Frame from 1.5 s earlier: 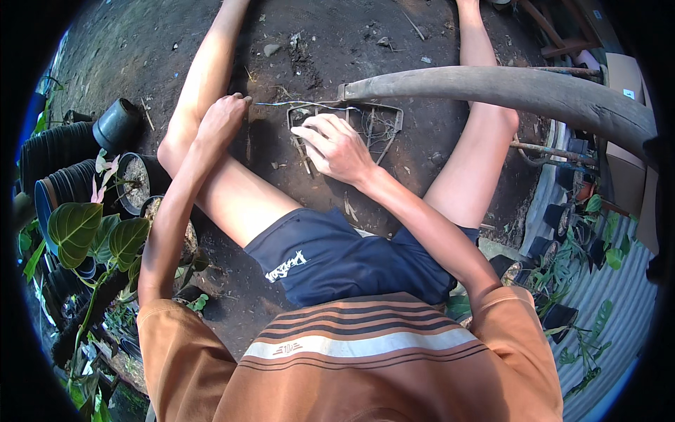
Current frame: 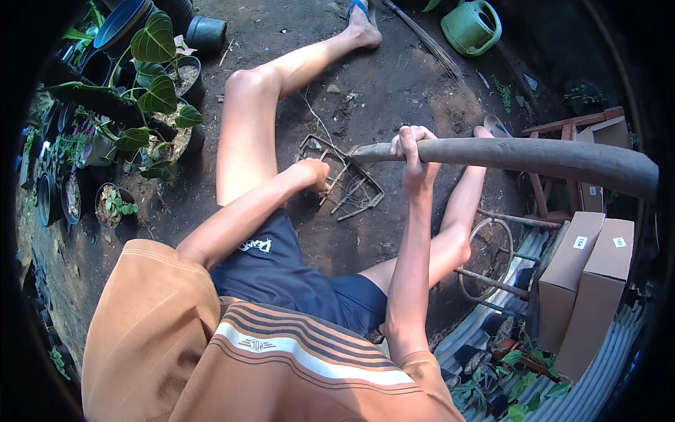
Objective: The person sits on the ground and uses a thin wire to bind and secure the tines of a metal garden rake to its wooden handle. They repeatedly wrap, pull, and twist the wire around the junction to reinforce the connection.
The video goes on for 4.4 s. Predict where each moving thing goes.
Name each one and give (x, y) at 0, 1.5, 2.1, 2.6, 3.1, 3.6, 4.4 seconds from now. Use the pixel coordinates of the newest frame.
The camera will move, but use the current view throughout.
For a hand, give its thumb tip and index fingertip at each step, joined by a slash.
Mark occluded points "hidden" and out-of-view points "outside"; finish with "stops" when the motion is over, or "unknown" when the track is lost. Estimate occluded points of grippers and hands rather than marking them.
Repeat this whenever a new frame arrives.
metal garden rake with wooden handle: (432, 151) (396, 256) (401, 239) (395, 251) (393, 255) (387, 257) (387, 265)
thin metal wire: (319, 121) (434, 142) (414, 136) (411, 135) (432, 153) (423, 142) (427, 166)
left hand: (330, 192)/(314, 180) (370, 209)/(365, 204) (369, 203)/(362, 199) (367, 204)/(360, 200) (366, 211)/(364, 201) (363, 207)/(366, 203) (355, 210)/(361, 204)
right hand: (400, 129)/(403, 142) (380, 326)/(395, 307) (420, 270)/(423, 251) (388, 204)/(408, 207) (372, 201)/(388, 202) (370, 201)/(380, 200) (410, 226)/(404, 222)

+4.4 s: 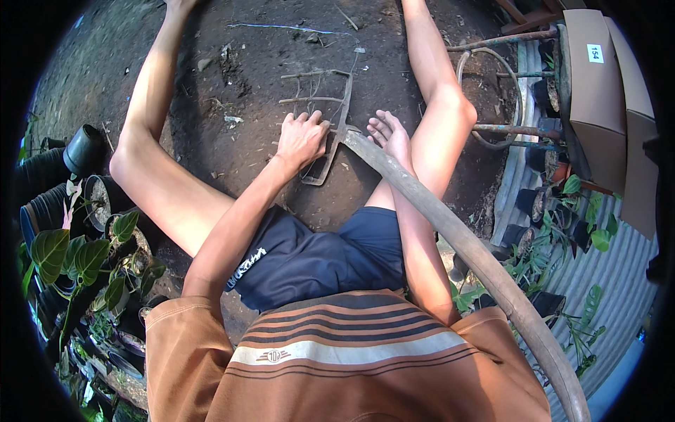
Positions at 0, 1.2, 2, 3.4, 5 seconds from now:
metal garden rake with wooden handle: (390, 169) (361, 166) (379, 141) (374, 151) (432, 115)
thin metal wire: (356, 44) (324, 46) (322, 41) (312, 14) outside
left hand: (321, 140)/(322, 129) (300, 129)/(305, 122) (307, 131)/(302, 127) (319, 130)/(312, 129) (323, 156)/(345, 131)
right hand: (386, 115)/(377, 114) (307, 142)/(312, 132) (334, 100)/(335, 90) (319, 39)/(320, 42) (336, 25)/(341, 25)

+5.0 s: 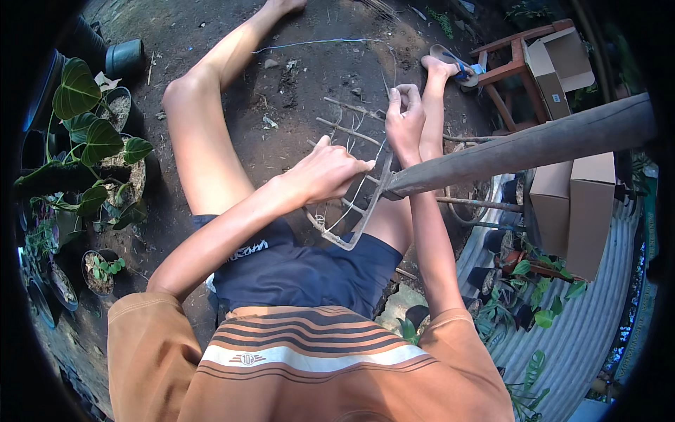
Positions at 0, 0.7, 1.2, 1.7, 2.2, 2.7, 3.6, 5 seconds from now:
metal garden rake with wooden handle: (438, 172) (391, 146) (349, 133) (352, 138) (358, 136) (362, 136) (354, 140) (365, 120)
thin metal wire: (392, 58) (349, 102) (312, 109) (307, 112) (328, 118) (332, 121) (316, 123) (317, 102)
left hand: (349, 178)/(372, 165) (341, 189)/(345, 182) (331, 196)/(342, 193) (337, 197)/(335, 193) (340, 188)/(335, 186) (342, 184)/(336, 183) (341, 162)/(331, 172) (335, 181)/(339, 174)
right hand: (395, 89)/(397, 91) (352, 132)/(352, 136) (334, 151)/(339, 153) (333, 154)/(334, 154) (345, 198)/(347, 190) (334, 192)/(337, 192) (322, 190)/(318, 189) (346, 183)/(340, 183)

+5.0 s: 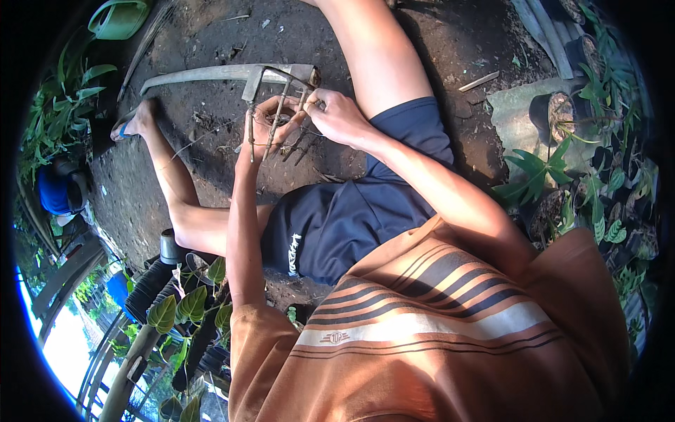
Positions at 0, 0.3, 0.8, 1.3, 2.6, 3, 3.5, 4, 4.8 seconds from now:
metal garden rake with wooden handle: (241, 73) (241, 75) (267, 70) (276, 57) (274, 59) (272, 58) (273, 58) (273, 58) (267, 49)
thin metal wire: (206, 135) (200, 142) (252, 149) (246, 139) (383, 132) (402, 131) (392, 138) (365, 130) (367, 113)
left hand: (300, 119)/(299, 108) (301, 121)/(299, 111) (325, 122)/(320, 108) (321, 97)/(322, 93) (324, 99)/(319, 93) (323, 98)/(317, 91) (322, 97)/(316, 92) (324, 99)/(321, 86) (306, 82)/(309, 68)
right hand: (307, 108)/(310, 109) (312, 110)/(320, 111) (328, 107)/(336, 107) (330, 93)/(339, 91) (318, 62)/(315, 70) (338, 72)/(333, 77) (326, 80)/(329, 76) (322, 69)/(336, 60) (326, 62)/(332, 50)

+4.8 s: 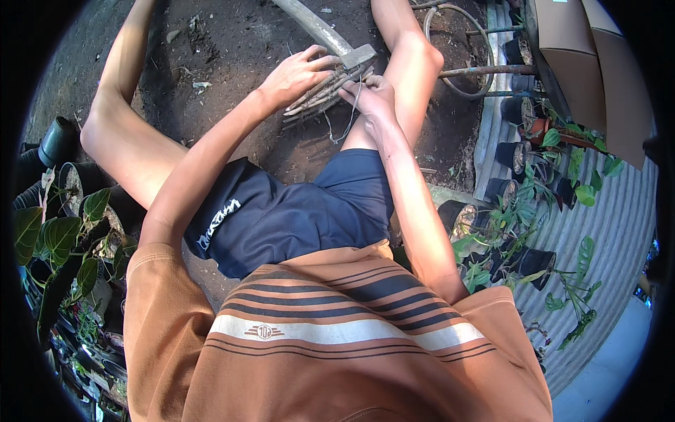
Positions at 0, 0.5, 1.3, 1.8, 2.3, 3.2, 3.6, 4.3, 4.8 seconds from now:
metal garden rake with wooden handle: (322, 32) (326, 37) (334, 41) (310, 53) (305, 51) (308, 46) (305, 44) stops
thin metal wire: (340, 140) (352, 111) (378, 109) (319, 138) (322, 127) (330, 122) (309, 128) (301, 178) (298, 165)
left hand: (318, 81)/(330, 74) (319, 93)/(333, 82) (332, 91)/(340, 87) (317, 108)/(319, 113) (310, 98)/(314, 107) (313, 166)/(308, 147) (303, 141)/(322, 140) (259, 114)/(256, 93) (290, 98)/(304, 71)
right hand: (347, 81)/(358, 77) (377, 77)/(372, 71) (403, 85)/(385, 80) (327, 110)/(333, 102) (310, 116)/(315, 109) (321, 114)/(325, 110) (325, 114)/(329, 116) (322, 112)/(325, 115) (316, 114)/(323, 115)

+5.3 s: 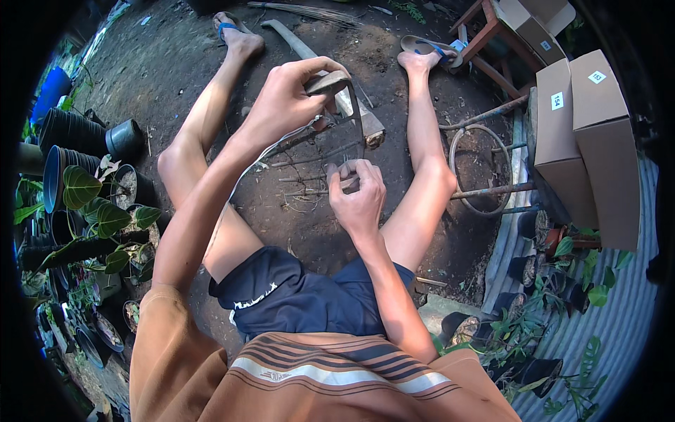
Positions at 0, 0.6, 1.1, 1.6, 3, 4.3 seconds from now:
metal garden rake with wooden handle: (353, 111) (347, 51) (318, 43) (310, 41) (287, 128) (328, 130)
thin metal wire: (264, 156) (337, 96) (344, 125) (337, 180) (313, 222) (346, 234)
left hand: (328, 95)/(346, 81) outside outside outside (283, 99)/(291, 106) (367, 158)/(343, 154)
right hand: (334, 171)/(344, 177) (331, 122)/(336, 131) (372, 147)/(356, 164) (364, 202)/(349, 238) (326, 224)/(323, 246) (361, 213)/(363, 240)

